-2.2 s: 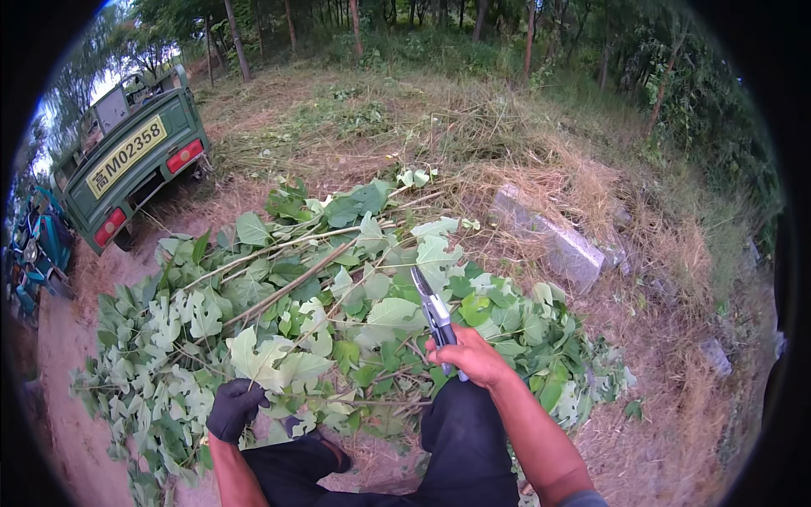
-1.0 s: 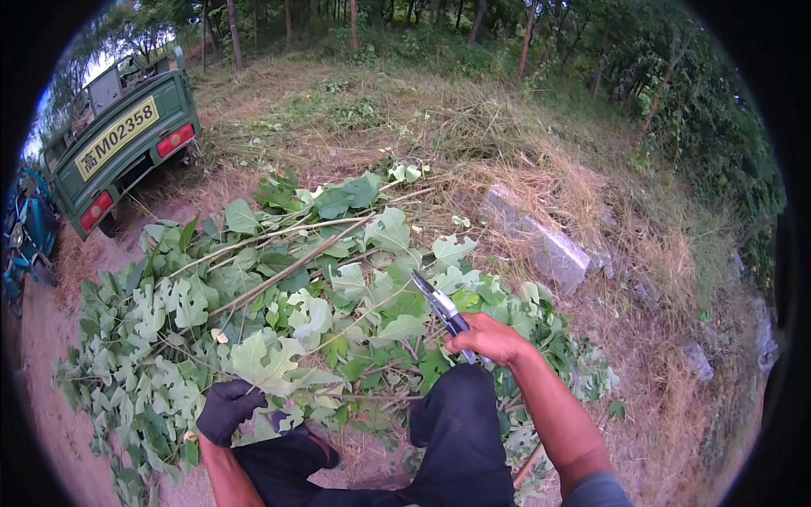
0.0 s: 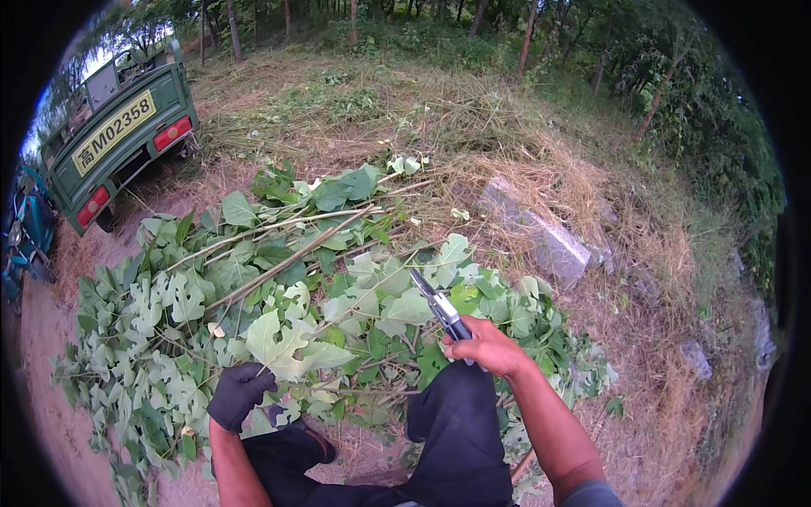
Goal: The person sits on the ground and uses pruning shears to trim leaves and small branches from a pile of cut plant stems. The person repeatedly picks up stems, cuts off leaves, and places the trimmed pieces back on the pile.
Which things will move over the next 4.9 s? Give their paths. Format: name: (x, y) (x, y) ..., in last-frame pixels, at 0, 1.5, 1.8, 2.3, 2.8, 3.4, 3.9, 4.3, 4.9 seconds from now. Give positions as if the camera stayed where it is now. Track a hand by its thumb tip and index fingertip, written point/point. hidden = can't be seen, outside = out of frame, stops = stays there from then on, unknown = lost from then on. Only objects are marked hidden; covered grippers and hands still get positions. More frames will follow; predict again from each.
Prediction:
pruning shears: (444, 309) (433, 316) (399, 339) (397, 327) (423, 311) (354, 374) (335, 373) (336, 365) (356, 356)
short leafy green stem: (327, 327) (321, 317) (321, 322) (332, 329) (323, 314) (300, 320) (282, 326) (269, 328) (296, 335)
left hand: (271, 378)/(274, 382) (280, 366)/(284, 371) (283, 369)/(285, 373) (291, 373)/(293, 376) (295, 354)/(299, 361) (278, 349)/(284, 355) (275, 350)/(277, 353) (285, 359)/(287, 359) (297, 367)/(301, 370)
right hand: (452, 352)/(450, 341) (440, 358)/(436, 344) (411, 381)/(409, 366) (398, 367)/(406, 363) (415, 353)/(425, 347) (373, 414)/(379, 399) (349, 415)/(351, 388) (348, 407)/(353, 392) (366, 395)/(370, 376)

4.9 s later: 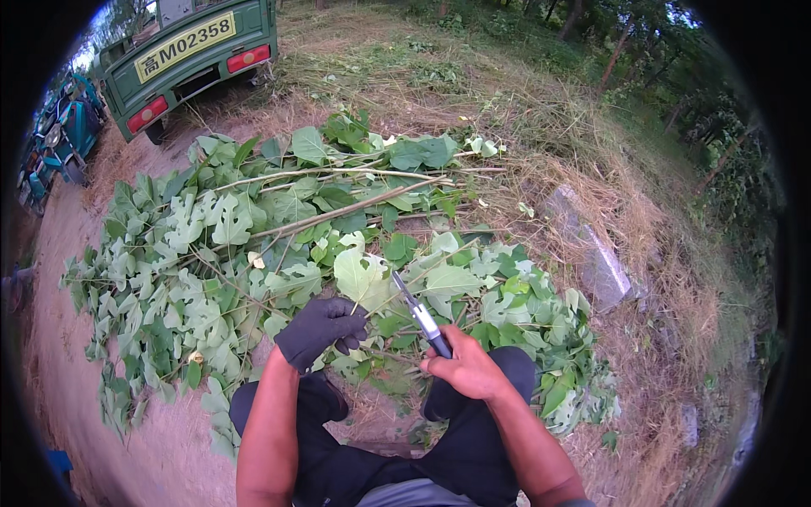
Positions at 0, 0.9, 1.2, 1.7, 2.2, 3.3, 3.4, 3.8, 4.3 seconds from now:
pruning shears: (424, 321) (488, 320) (524, 311) (534, 311) (532, 307) (530, 303) (530, 303) (520, 303) (414, 354)
short leafy green stem: (366, 284) (433, 293) (404, 275) hidden hidden hidden hidden hidden hidden
long branch with large lobed leaves: (245, 294) (245, 294) (245, 294) (245, 294) (245, 294) (275, 254) (267, 252) (250, 264) (288, 288)
large lobed leaf: hidden hidden hidden hidden hidden hidden hidden (57, 307) (90, 330)
left hand: (360, 318)/(361, 322) (415, 316)/(409, 325) (397, 306)/(396, 312) (479, 327)/(460, 308) (355, 312)/(355, 316) (337, 261)/(337, 259) (340, 258)/(340, 255) (295, 266)/(297, 259) (309, 279)/(310, 273)
right hand: (426, 363)/(431, 344) (482, 357)/(492, 351) (507, 341)/(509, 338) (520, 339)/(517, 331) (516, 337)/(513, 320) (518, 331)/(514, 314) (518, 331)/(513, 315) (502, 334)/(498, 327) (412, 395)/(407, 383)

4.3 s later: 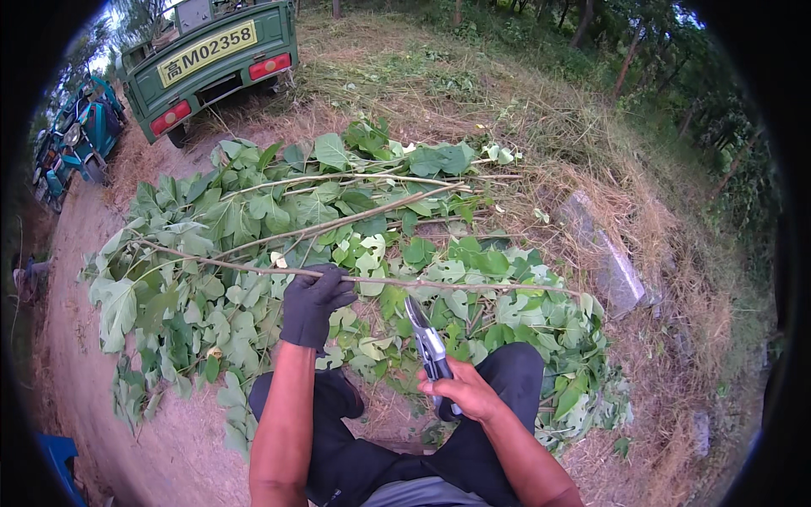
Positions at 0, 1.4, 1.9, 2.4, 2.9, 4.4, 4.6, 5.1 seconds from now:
pruning shears: (431, 346) (463, 302) (475, 299) (463, 315) (423, 328) (354, 316) (358, 312) (364, 306)
long branch with large lobed leaves: (317, 275) (223, 257) (244, 265) (247, 265) (254, 262) (251, 261) (247, 259) (232, 248)
large lobed leaf: (117, 311) (148, 314) (160, 315) (157, 304) (195, 327) (213, 348) (216, 340) (221, 315)
left hand: (334, 272)/(334, 268) (247, 264)/(259, 249) (249, 258)/(267, 252) (268, 260)/(277, 255) (283, 261)/(292, 256) (302, 271)/(322, 264) (306, 272)/(322, 264) (299, 266)/(312, 253)
right hand: (428, 385)/(423, 375) (463, 345)/(453, 332) (476, 336)/(464, 327) (466, 345)/(454, 339) (431, 375)/(414, 362) (368, 356)/(346, 343) (368, 353)/(351, 339) (362, 347)/(359, 342)

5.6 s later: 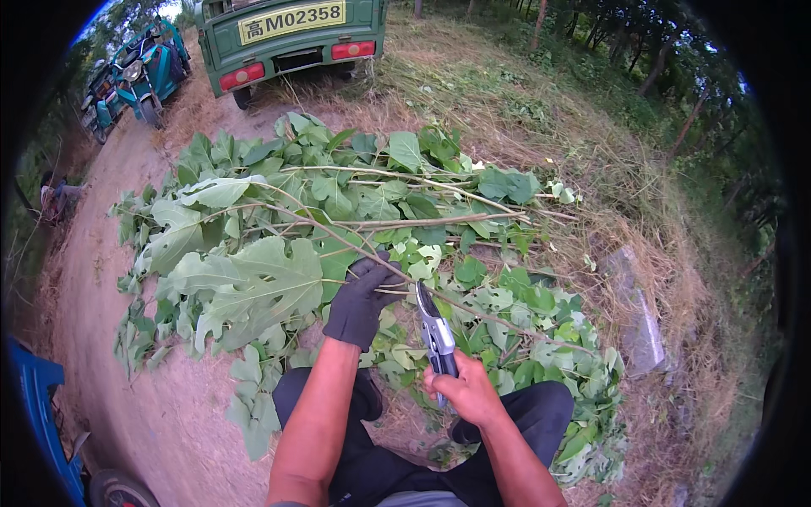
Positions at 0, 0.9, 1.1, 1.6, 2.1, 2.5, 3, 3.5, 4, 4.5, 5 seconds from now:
pruning shears: (437, 336) (430, 324) (431, 331) (452, 340) (449, 336) (502, 306) (534, 320) (500, 337) (468, 357) (462, 361) (435, 356)
long branch with large lobed leaves: (375, 259) (382, 260) (381, 260) (385, 265) (384, 267) (437, 219) (454, 216) (417, 261) (393, 270) (403, 280) (412, 280)
large lobed leaf: (264, 289) (267, 277) (264, 276) (264, 274) (265, 277) (304, 242) (470, 281) (470, 330) hidden hidden hidden
left hand: (382, 267)/(385, 261) (387, 277)/(389, 254) (383, 271)/(390, 255) (377, 272)/(386, 257) (379, 273)/(387, 260) (388, 279)/(393, 280) (466, 343)/(453, 324) (418, 274)/(424, 270) (390, 264)/(396, 269) (399, 271)/(401, 273) (404, 272)/(409, 272)
right hand: (431, 380)/(430, 373) (440, 367)/(448, 342) (441, 371)/(450, 348) (448, 387)/(438, 373) (446, 376)/(437, 370) (482, 345)/(480, 338) (505, 361)/(501, 352) (475, 372)/(479, 368) (453, 393)/(461, 381) (453, 404)/(463, 369) (427, 396)/(445, 364)

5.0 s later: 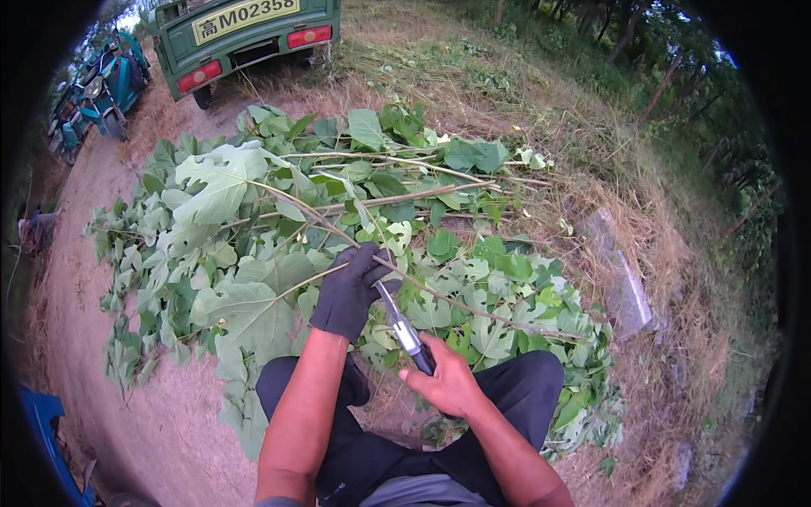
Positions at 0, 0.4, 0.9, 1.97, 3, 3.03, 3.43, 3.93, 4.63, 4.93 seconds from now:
pruning shears: (404, 333) (429, 357) (396, 368) (404, 372) stops
long branch with large lobed leaves: (374, 257) (369, 260) (368, 262) (342, 234) (333, 257) (331, 255) (329, 251) (333, 253) (342, 247) (334, 245)
bunch of lobed leaves: hidden hidden hidden (480, 219) (365, 197) (373, 196) (445, 200) (400, 169) (456, 205) (450, 213)
left hand: (364, 250)/(370, 250) (355, 252)/(363, 248) (359, 255)/(367, 248) (380, 260)/(388, 258) (365, 262)/(371, 274) (367, 262)/(373, 273) (378, 271)/(389, 279) (391, 285)/(396, 293) (356, 266)/(369, 260) (361, 266)/(373, 268)
right hand: (404, 375)/(419, 341) (425, 378)/(430, 368) (406, 368)/(412, 360) (425, 265)/(413, 265) (389, 270)/(384, 286) (399, 267)/(392, 283) (417, 255)/(415, 268) (374, 254)/(369, 259) (412, 235)/(401, 246) (410, 246)/(398, 258)

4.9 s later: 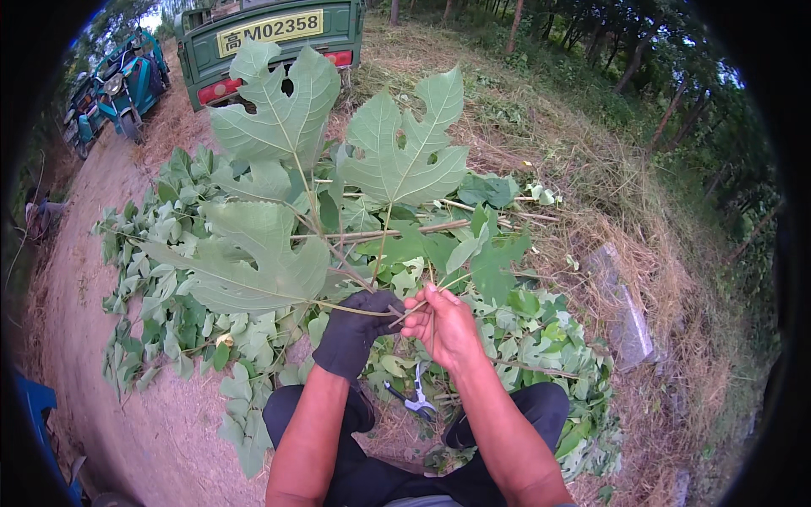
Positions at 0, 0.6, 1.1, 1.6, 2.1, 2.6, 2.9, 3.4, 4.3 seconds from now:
long branch with large lobed leaves: (360, 279) (348, 271) (350, 274) (344, 286) (360, 291) (357, 291) (361, 287) (362, 282) (346, 286)
bunch of lobed leaves: (471, 253) (417, 221) (391, 212) (476, 253) (422, 224) (449, 237) (458, 246) (428, 211) (475, 256)
left hand: (385, 301)/(396, 304) (381, 300)/(387, 304) (387, 293)/(392, 305) (390, 304)/(395, 312) (409, 318)/(415, 329) (392, 317)/(400, 311) (399, 304)/(403, 299) (404, 302)/(410, 313) (381, 297)/(386, 299)
right hand: (432, 284)/(420, 295) (381, 308)/(376, 298) (395, 292)/(396, 299) (438, 295)/(435, 300) (401, 299)/(396, 293) (421, 280)/(415, 284) (435, 281)/(429, 289) (403, 284)/(398, 281) (447, 295)/(442, 303)

